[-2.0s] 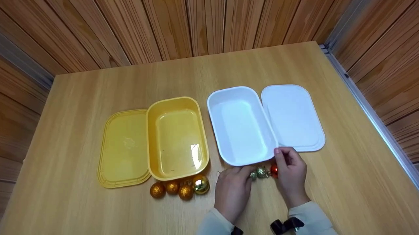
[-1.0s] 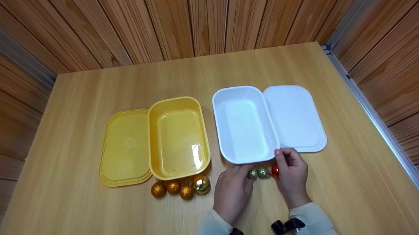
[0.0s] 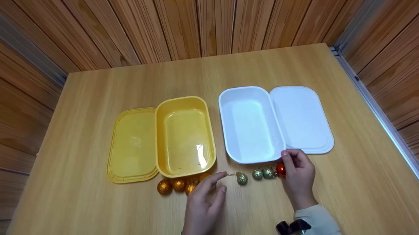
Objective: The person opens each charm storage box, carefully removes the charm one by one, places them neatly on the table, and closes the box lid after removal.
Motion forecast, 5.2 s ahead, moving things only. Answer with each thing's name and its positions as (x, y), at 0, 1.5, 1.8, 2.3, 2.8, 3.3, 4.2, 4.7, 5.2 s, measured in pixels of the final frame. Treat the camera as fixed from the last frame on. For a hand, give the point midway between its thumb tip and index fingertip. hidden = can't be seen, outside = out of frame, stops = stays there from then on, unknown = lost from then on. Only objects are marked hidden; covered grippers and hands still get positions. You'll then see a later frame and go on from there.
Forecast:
yellow plastic lid: (134, 145) (134, 145) (134, 145) (132, 147) (129, 149) (123, 152) (113, 168) (139, 160) hidden
left hand: (229, 180) (107, 180) (115, 178) (112, 181) (109, 176) (109, 176) (129, 208) (164, 205) unknown
right hand: (285, 153) (286, 152) (286, 152) (286, 151) (285, 151) (299, 147) (167, 175) (175, 165) unknown

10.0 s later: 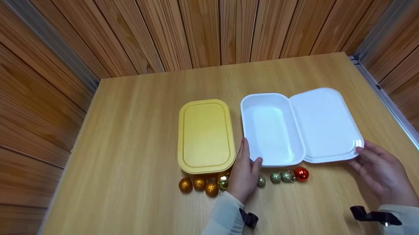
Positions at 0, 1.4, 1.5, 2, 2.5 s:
white plastic lid: (325, 126) (278, 125) (275, 126) (274, 128) (272, 126)
right hand: (357, 144) (268, 151) (263, 152) (256, 152) (255, 154)

